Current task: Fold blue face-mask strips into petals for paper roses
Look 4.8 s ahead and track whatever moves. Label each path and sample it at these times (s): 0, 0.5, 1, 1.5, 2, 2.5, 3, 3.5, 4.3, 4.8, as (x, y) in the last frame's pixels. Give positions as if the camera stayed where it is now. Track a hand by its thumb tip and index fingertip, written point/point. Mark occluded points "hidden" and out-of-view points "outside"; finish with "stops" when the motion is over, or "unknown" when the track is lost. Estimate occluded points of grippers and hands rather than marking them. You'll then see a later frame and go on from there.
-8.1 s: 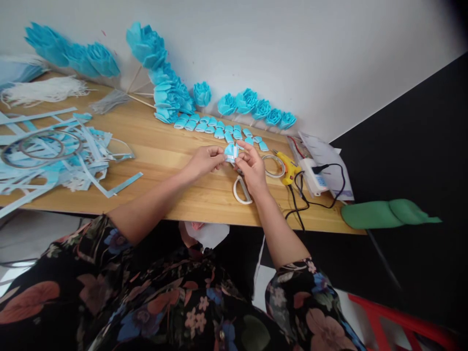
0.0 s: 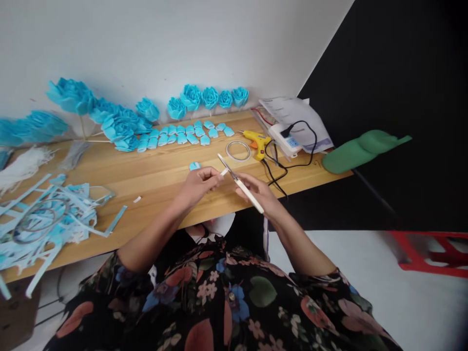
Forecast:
blue mask-fabric petal: (195, 166) (195, 166) (195, 166) (191, 171) (178, 163) (171, 152) (176, 156) (175, 158) (176, 159) (170, 155)
white-handled scissors: (238, 182) (225, 175) (213, 168) stops
short white tape strip: (224, 173) (206, 180) (200, 147) (181, 151) (184, 131) (183, 132) (177, 136) (176, 137) (176, 137) (177, 153)
left hand: (224, 180)/(220, 183) (206, 186)/(204, 191) (175, 190)/(183, 186) (177, 190)/(184, 188) (178, 162)/(183, 166) (172, 150)/(177, 158) (175, 153)/(178, 164) (176, 155)/(177, 161) (175, 155)/(177, 161) (171, 153)/(175, 157)
right hand: (234, 187)/(231, 174) (211, 179)/(211, 174) (207, 150)/(202, 148) (193, 161)/(182, 151) (187, 155)/(184, 132) (182, 139)/(186, 135) (178, 152)/(179, 138) (178, 151)/(178, 139) (179, 155)/(179, 139) (179, 152)/(181, 153)

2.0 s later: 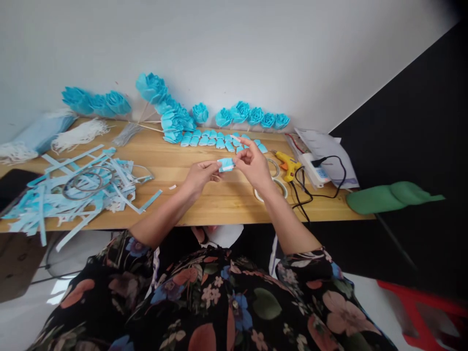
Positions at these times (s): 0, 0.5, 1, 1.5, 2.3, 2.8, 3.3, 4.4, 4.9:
blue mask-fabric petal: (226, 165) (222, 153) (221, 157) (220, 159) (221, 160) (217, 156) (219, 156) (221, 159) (223, 159)
short white tape strip: (236, 138) (236, 139) (224, 141) (224, 141) (224, 142) (221, 155) (220, 155) (226, 153) (232, 146)
left hand: (225, 164)/(223, 168) (221, 152)/(218, 160) (220, 155)/(218, 165) (219, 157)/(217, 163) (218, 157)/(217, 163) (215, 154)/(216, 158) (217, 154)/(218, 159) (221, 157)/(217, 161) (221, 157)/(216, 160)
right hand: (233, 159)/(235, 140) (236, 145)/(235, 142) (224, 155)/(223, 143) (224, 154)/(222, 144) (223, 158)/(224, 143) (225, 155)/(225, 156) (225, 154)/(224, 154) (230, 147)/(226, 154) (235, 144)/(228, 147)

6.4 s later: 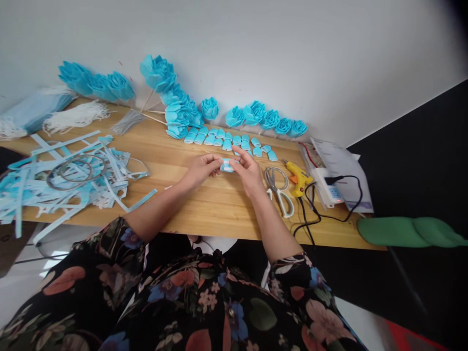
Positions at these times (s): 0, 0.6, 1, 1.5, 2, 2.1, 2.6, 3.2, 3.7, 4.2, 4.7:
blue mask-fabric petal: (227, 166) (225, 160) (227, 161) (228, 159) (227, 160) (226, 159) (227, 159) (225, 158) (227, 155) stops
short white tape strip: (236, 152) (236, 151) (227, 157) (229, 156) (227, 157) (226, 156) (226, 156) (226, 155) stops

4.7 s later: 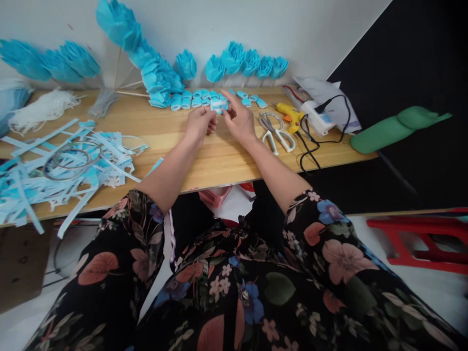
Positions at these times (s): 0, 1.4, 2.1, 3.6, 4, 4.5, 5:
blue mask-fabric petal: (219, 105) (224, 110) (223, 112) (227, 112) (223, 109) stops
right hand: (221, 108)/(220, 92) (224, 110)/(221, 92) (226, 114)/(218, 95) (227, 110)/(221, 96) (231, 104)/(222, 94) (230, 109)/(223, 96) (227, 109)/(220, 98)

